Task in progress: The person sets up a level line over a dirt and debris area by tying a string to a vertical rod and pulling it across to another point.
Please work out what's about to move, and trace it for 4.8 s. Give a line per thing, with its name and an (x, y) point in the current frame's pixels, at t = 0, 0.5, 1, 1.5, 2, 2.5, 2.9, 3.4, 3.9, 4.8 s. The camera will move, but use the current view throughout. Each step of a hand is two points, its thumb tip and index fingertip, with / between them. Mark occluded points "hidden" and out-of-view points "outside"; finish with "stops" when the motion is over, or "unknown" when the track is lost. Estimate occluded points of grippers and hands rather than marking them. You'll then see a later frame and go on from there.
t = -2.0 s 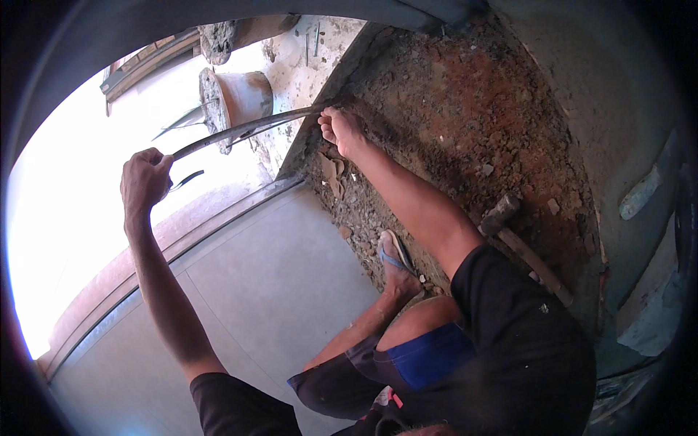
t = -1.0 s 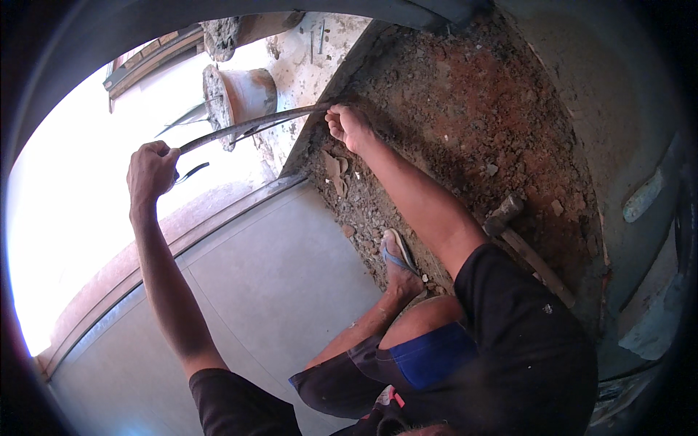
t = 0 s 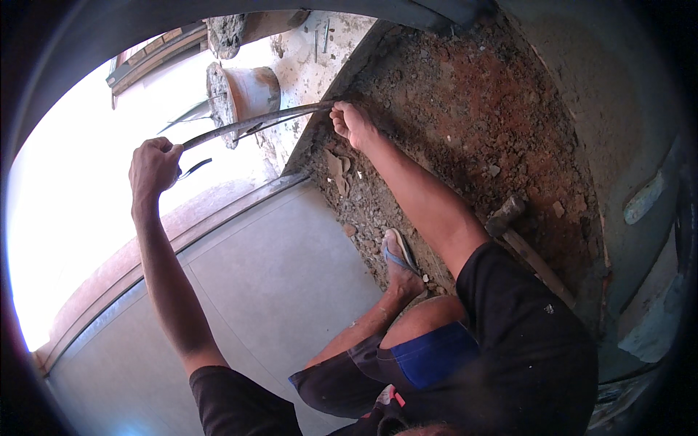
tape measure: (168, 153) (201, 220) (254, 285) (270, 297) (250, 277) (226, 186) (238, 161) (237, 135) (230, 123) (227, 123)
thin white string: hidden (390, 179) (407, 184) (417, 189) (413, 190) hidden hidden hidden hidden hidden
left hand: (175, 149)/(175, 158) (208, 214)/(207, 220) (259, 280)/(259, 283) (276, 290)/(276, 292) (257, 269)/(259, 273) (233, 184)/(233, 189) (242, 161)/(236, 166) (240, 136)/(231, 142) (237, 121)/(228, 132) (236, 122)/(226, 131)
right hand: (336, 104)/(335, 109) (343, 113)/(346, 113) (355, 104)/(360, 103) (361, 97)/(363, 98) (363, 110)/(368, 105) (346, 112)/(343, 115) (346, 104)/(344, 107) stops

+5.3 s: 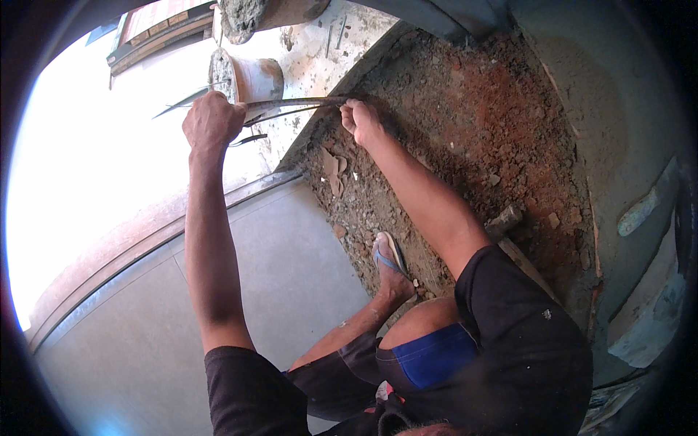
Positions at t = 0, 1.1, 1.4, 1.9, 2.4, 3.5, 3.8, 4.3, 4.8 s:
tape measure: (228, 110) (247, 200) (258, 236) outside outside outside outside (504, 430) hidden
left hand: (238, 109)/(227, 117) (257, 194)/(253, 197) (275, 232)/(278, 227) outside outside outside outside (503, 425)/(510, 426) (497, 408)/(500, 407)
right hand: (349, 100)/(344, 104) (353, 134)/(351, 138) (320, 221)/(329, 222) outside outside (365, 435)/(365, 428) (384, 423)/(386, 419) (458, 409)/(457, 409) (488, 404)/(484, 408)

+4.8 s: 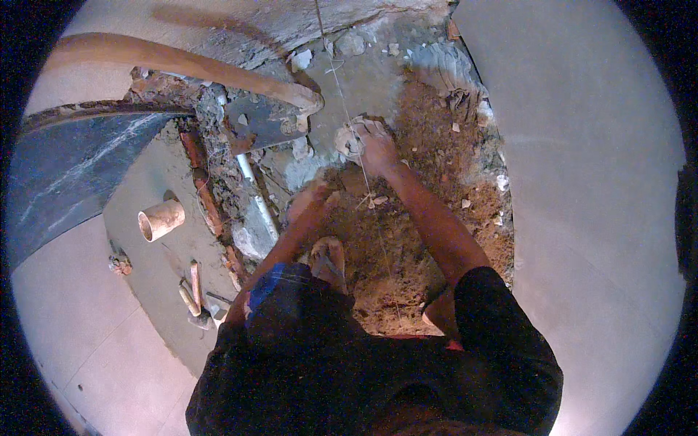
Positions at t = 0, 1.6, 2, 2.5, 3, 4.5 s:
left hand: (333, 200)/(329, 185) (350, 154)/(348, 145) (353, 147)/(352, 144) (356, 146)/(355, 143) (330, 54)/(326, 53) (329, 48)/(320, 51)
right hand: (357, 156)/(359, 126) (384, 151)/(386, 148) (373, 147)/(372, 143) (372, 143)/(372, 138) (365, 77)/(365, 73) (343, 46)/(351, 49)

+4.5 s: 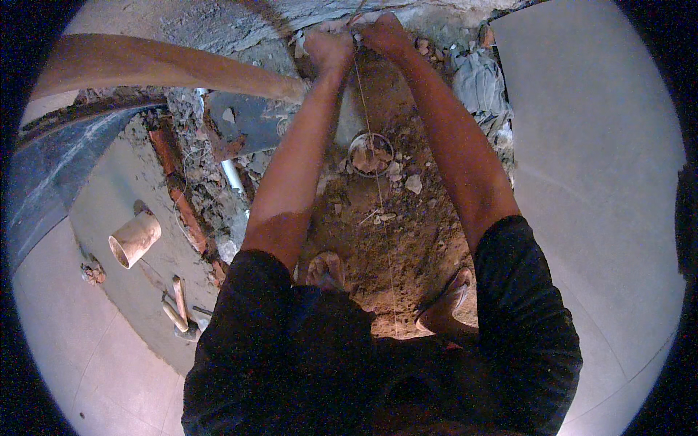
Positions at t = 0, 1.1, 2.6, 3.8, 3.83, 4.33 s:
left hand: (348, 33)/(334, 33) (341, 38)/(328, 41) (361, 148)/(348, 135) (369, 34)/(364, 35) (363, 34)/(358, 36) (355, 33)/(348, 37)
right hand: (362, 31)/(370, 36) (365, 87)/(368, 79) (380, 136)/(383, 129) (386, 44)/(378, 35) (381, 43)/(373, 35) (370, 38)/(366, 30)

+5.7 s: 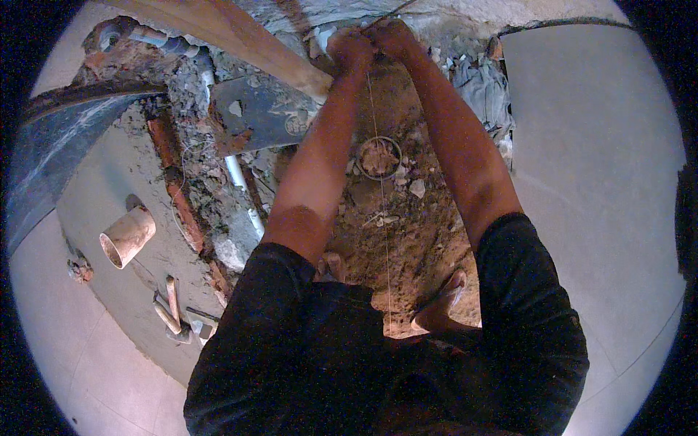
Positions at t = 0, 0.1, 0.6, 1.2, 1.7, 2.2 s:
thin white string: (383, 196) (384, 193) (376, 185) (378, 187) (380, 188) (396, 273)
left hand: (371, 33)/(368, 34) (358, 32)/(351, 31) (352, 29)/(341, 34) (360, 31)/(348, 36) (356, 33)/(349, 27) (328, 234)/(322, 223)
right hand: (380, 38)/(377, 33) (370, 35)/(369, 30) (357, 40)/(358, 35) (372, 41)/(368, 30) (416, 89)/(415, 80) (522, 273)/(522, 261)

